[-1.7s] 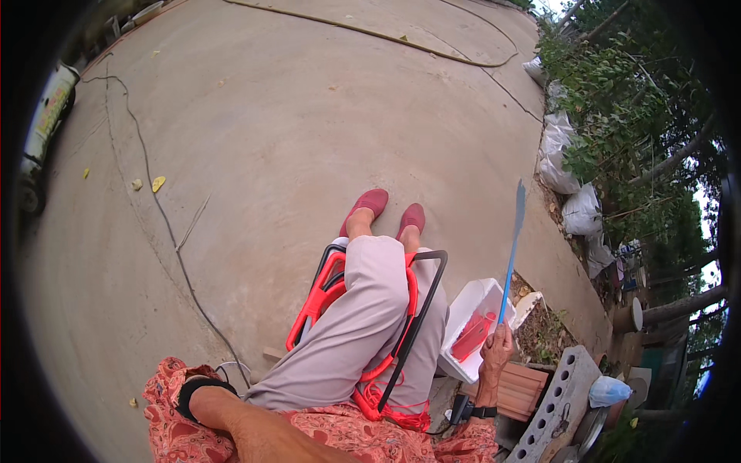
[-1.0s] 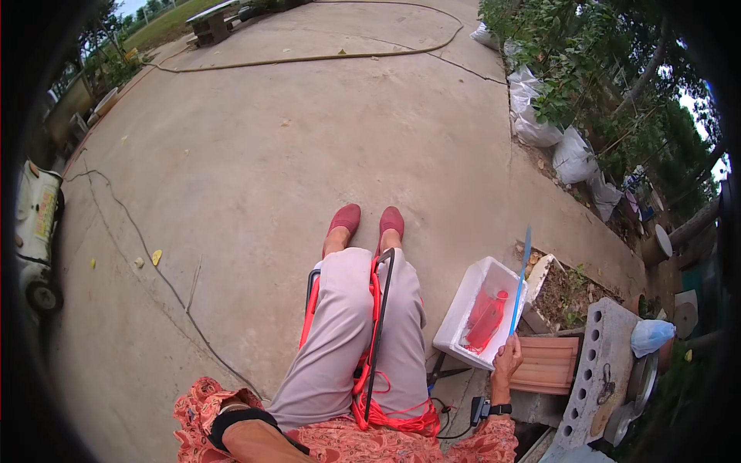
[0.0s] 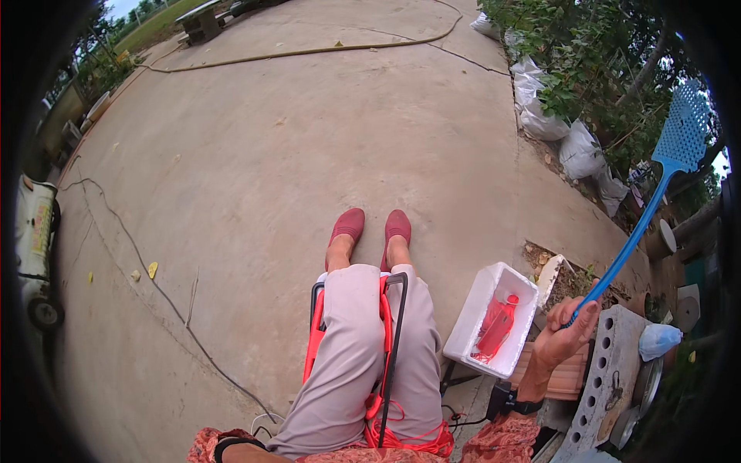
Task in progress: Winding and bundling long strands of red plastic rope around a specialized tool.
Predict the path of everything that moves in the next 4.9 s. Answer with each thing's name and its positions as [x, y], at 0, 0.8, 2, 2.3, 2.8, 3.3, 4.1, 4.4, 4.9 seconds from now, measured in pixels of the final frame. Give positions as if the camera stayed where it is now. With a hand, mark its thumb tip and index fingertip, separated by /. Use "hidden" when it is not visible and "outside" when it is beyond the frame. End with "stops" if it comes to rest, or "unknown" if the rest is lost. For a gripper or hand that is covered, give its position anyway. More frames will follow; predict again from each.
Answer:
blue fly swatter: [653, 206] [634, 193] [513, 287] [515, 303] [521, 307] [535, 293] [475, 82] [528, 247] [528, 317]
left hand: outside outside outside outside outside outside [356, 399]/[364, 365] [360, 389]/[370, 353] [384, 345]/[381, 312]
right hand: [595, 303]/[594, 280] [579, 306]/[576, 280] [509, 334]/[511, 328] [506, 347]/[511, 341] [511, 357]/[517, 348] [522, 332]/[516, 330] [467, 190]/[468, 174] [516, 310]/[519, 303] [515, 356]/[517, 350]

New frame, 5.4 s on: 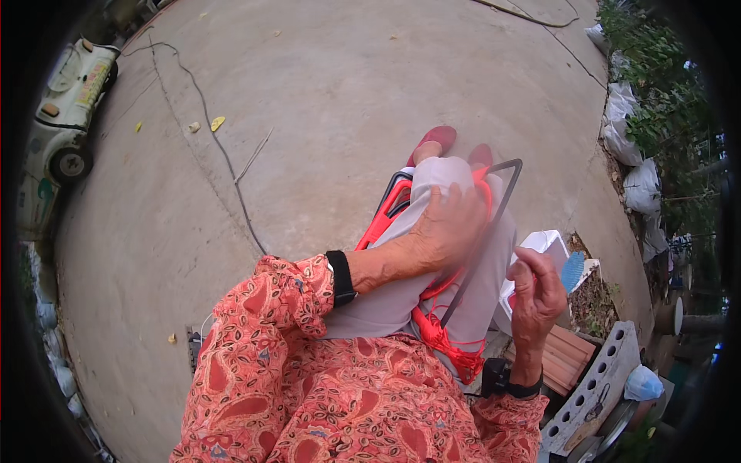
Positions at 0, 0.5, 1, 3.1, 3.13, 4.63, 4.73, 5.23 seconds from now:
bundle of red plastic rope: [453, 351] [453, 351] [453, 351] [453, 351] [453, 351] [446, 343] [461, 342] [569, 374]
left hand: [469, 232]/[482, 202] [469, 230]/[480, 207] [471, 231]/[483, 207] [436, 373]/[451, 363] [432, 374]/[446, 364] [438, 312]/[441, 310] [438, 317]/[439, 317] [456, 294]/[451, 297]
right hand: [518, 267]/[521, 254] [411, 263]/[411, 244] [414, 263]/[411, 246] [406, 339]/[379, 301] [412, 342]/[379, 305] [454, 356]/[465, 340] [468, 356]/[478, 342] [578, 373]/[572, 360]

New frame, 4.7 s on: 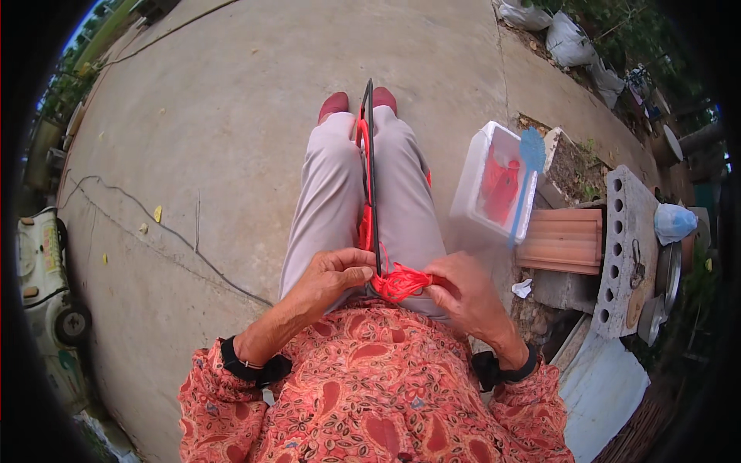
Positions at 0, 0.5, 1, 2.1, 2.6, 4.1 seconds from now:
bundle of red plastic rope: [411, 281] [561, 255] [522, 226] [433, 263] [425, 224] [400, 195]
black hanger frame partly wrapped in red: [370, 188] [356, 172] [346, 159] [310, 177] [305, 173] [381, 202]
left hand: [372, 269]/[379, 268] [362, 239]/[367, 244] [340, 237]/[349, 244] [391, 272]/[396, 268] [379, 264]/[391, 262] [388, 285]/[395, 269]
right hand: [429, 292]/[431, 272] [569, 248]/[554, 237] [535, 217]/[509, 209] [441, 284]/[438, 293] [441, 231]/[437, 232] [428, 226]/[424, 211]

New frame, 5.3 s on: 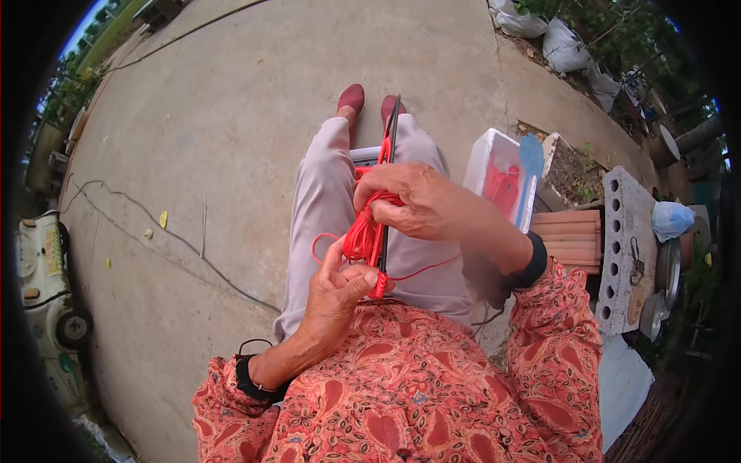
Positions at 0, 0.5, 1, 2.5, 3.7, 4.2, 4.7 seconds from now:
bundle of red plastic rope: [368, 226] [488, 217] [429, 257] [456, 182] [389, 181] [380, 178] [423, 187]
black hanger frame partly wrapped in red: [386, 191] [366, 200] [367, 199] [374, 164] [376, 167] [359, 161] [362, 168]
left hand: [375, 274]/[358, 238] [363, 266]/[369, 249] [373, 272]/[381, 258] [389, 231]/[395, 220] [384, 221]/[384, 210] [373, 222]/[377, 208] [381, 223]/[397, 224]
right hand: [378, 216]/[374, 210] [503, 193]/[494, 192] [426, 253]/[407, 250] [458, 170]/[453, 177] [406, 217]/[405, 202] [394, 211]/[390, 201] [504, 142]/[483, 166]

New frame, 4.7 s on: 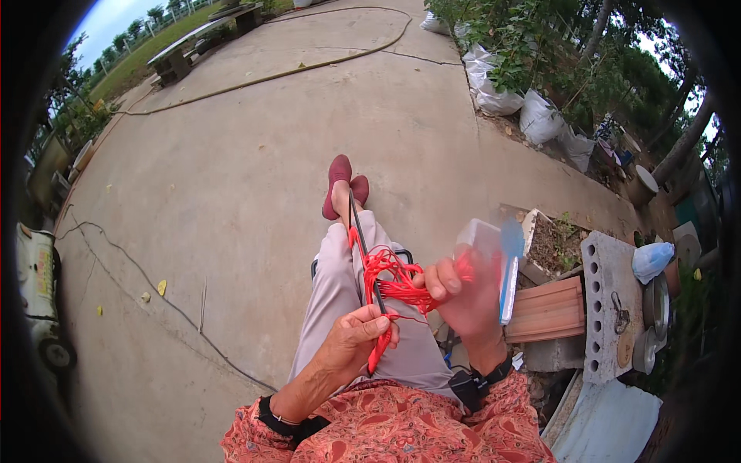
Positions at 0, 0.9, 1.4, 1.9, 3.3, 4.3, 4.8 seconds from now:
bundle of red plastic rope: [417, 289] [402, 317] [512, 318] [425, 323] [363, 310] [603, 290] [412, 276]
black hanger frame partly wrapped in red: [366, 272] [360, 276] [361, 282] [362, 278] [363, 269] [353, 279] [356, 279]
left hand: [383, 317]/[395, 317] [358, 321]/[370, 316] [378, 327]/[384, 316] [384, 315]/[375, 290] [353, 302]/[361, 311] [344, 298]/[367, 307] [356, 310]/[377, 311]
right hand: [481, 247]/[464, 269] [393, 324]/[385, 315] [528, 311]/[540, 325] [501, 341]/[480, 294] [362, 326]/[369, 299] [618, 266]/[613, 271] [403, 272]/[394, 270]

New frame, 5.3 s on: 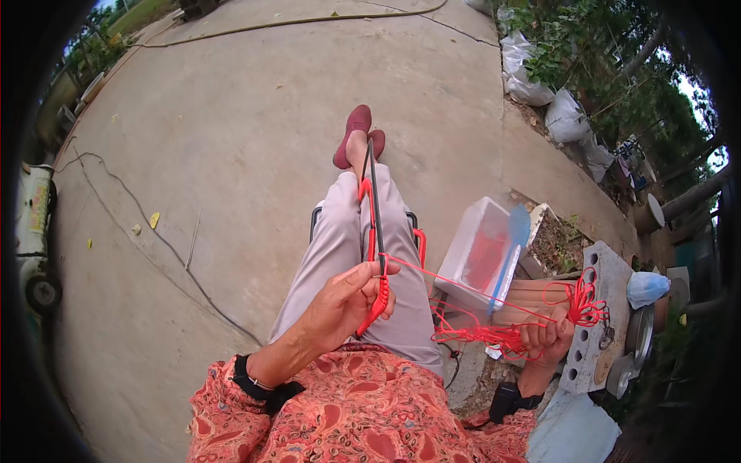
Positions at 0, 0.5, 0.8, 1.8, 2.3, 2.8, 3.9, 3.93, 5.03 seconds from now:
bundle of red plastic rope: [544, 329] [439, 265] [446, 299] [463, 240] [355, 245] [366, 248] [478, 241] [485, 246] [493, 291]
black hanger frame partly wrapped in red: [375, 229] [372, 234] [368, 229] [362, 241] [362, 241] [362, 241] [376, 246] [373, 247] [365, 241]
left hand: [359, 258]/[395, 265] [373, 259]/[392, 277] [373, 258]/[394, 276] [357, 276]/[363, 269] [352, 251]/[354, 240] [360, 276]/[361, 278] [376, 276]/[383, 278] [378, 276]/[384, 277] [375, 294]/[387, 289]
right hand: [561, 315]/[551, 335] [442, 262]/[422, 286] [439, 305]/[446, 329] [454, 231]/[464, 222] [393, 246]/[397, 217] [415, 273]/[424, 265] [513, 240]/[503, 235] [533, 242]/[524, 240] [496, 289]/[492, 315]

